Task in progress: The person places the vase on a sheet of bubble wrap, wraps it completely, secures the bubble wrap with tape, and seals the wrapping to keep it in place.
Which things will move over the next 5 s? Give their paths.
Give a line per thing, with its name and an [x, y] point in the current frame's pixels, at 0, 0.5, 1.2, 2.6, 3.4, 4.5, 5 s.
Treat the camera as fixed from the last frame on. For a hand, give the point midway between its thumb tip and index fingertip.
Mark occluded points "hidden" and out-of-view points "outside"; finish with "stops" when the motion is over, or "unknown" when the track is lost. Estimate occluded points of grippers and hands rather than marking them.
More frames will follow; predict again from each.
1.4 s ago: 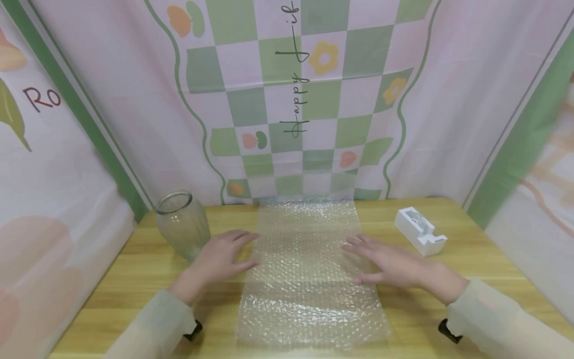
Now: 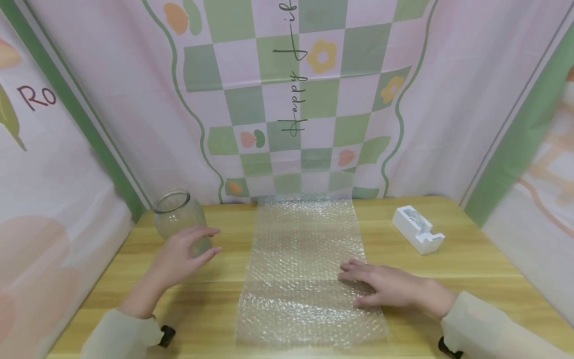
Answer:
ribbed glass vase: [181, 221] [181, 221] [181, 221] [186, 229] [187, 228] [185, 225] [193, 225]
left hand: [231, 241] [204, 231] [162, 215] [183, 202] [188, 201] [185, 199] [195, 200]

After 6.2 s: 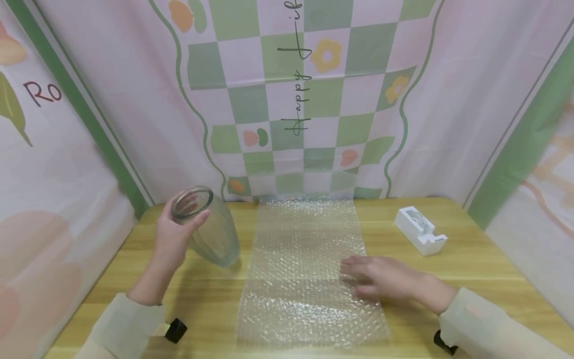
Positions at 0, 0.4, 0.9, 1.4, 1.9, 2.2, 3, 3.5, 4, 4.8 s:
ribbed glass vase: [210, 227] [217, 230] [229, 237] [244, 245] [256, 252] [265, 256] [286, 265] [290, 263] [297, 263] [309, 278]
left hand: [212, 201] [218, 204] [230, 210] [242, 215] [254, 219] [261, 223] [275, 231] [271, 233] [278, 233] [286, 266]
right hand: [357, 281] [357, 278] [356, 274] [350, 275] [341, 280] [336, 279] [330, 285] [327, 280] [333, 275] [346, 279]

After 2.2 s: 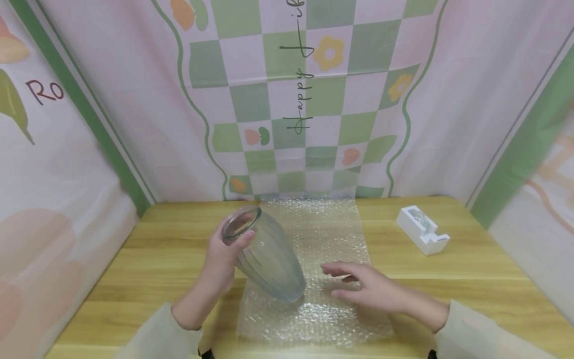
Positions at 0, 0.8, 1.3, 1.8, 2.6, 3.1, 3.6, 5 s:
ribbed glass vase: [267, 255] [288, 264] [292, 263] [299, 263] [310, 277] [310, 284] stops
left hand: [263, 223] [277, 231] [273, 232] [280, 233] [288, 265] [293, 274] [293, 273] [315, 282]
right hand: [338, 278] [332, 285] [329, 280] [335, 275] [348, 278] [348, 283] [347, 283] [348, 297]

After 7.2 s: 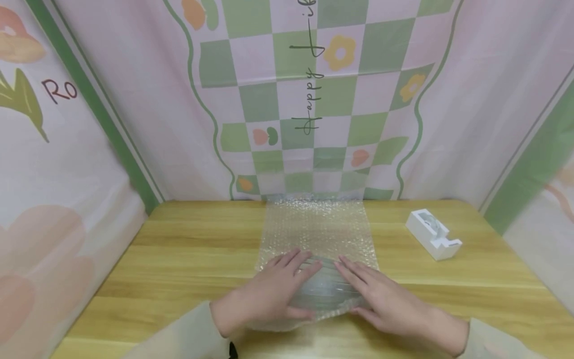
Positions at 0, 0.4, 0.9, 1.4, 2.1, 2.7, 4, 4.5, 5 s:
left hand: [330, 288] [329, 304] [326, 288] [327, 284] [326, 279] [325, 277] [321, 264] stops
right hand: [354, 286] [355, 285] [354, 281] [351, 283] [344, 276] [343, 275] [344, 267] stops

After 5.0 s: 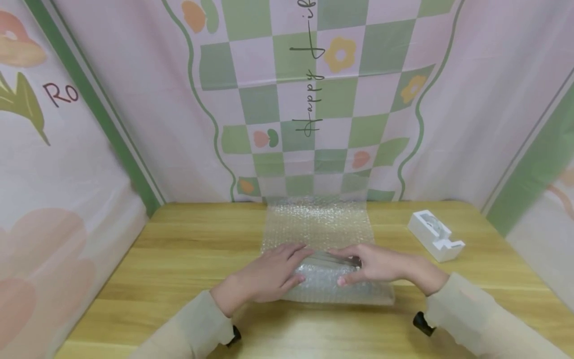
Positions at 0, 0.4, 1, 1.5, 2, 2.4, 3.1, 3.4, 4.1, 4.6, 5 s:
ribbed glass vase: [319, 275] [321, 275] [320, 273] [320, 273] [319, 270] stops
right hand: [345, 265] [346, 262] [346, 259] [352, 263] [364, 242] [369, 268] [357, 269] [354, 267] [353, 264] [353, 267] [353, 270]

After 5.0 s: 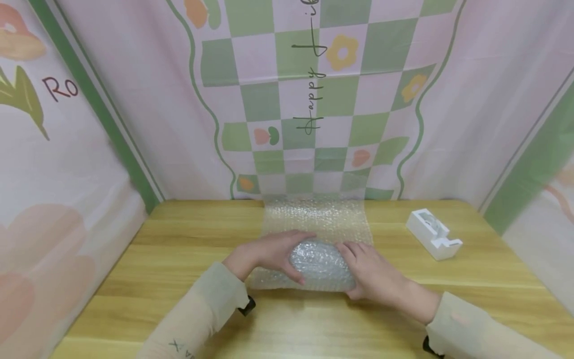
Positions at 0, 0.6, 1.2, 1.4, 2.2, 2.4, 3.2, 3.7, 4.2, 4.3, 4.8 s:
left hand: [322, 257] [319, 260] [320, 260] [319, 261] [317, 260] [317, 259] [317, 260] [318, 263] [317, 266] stops

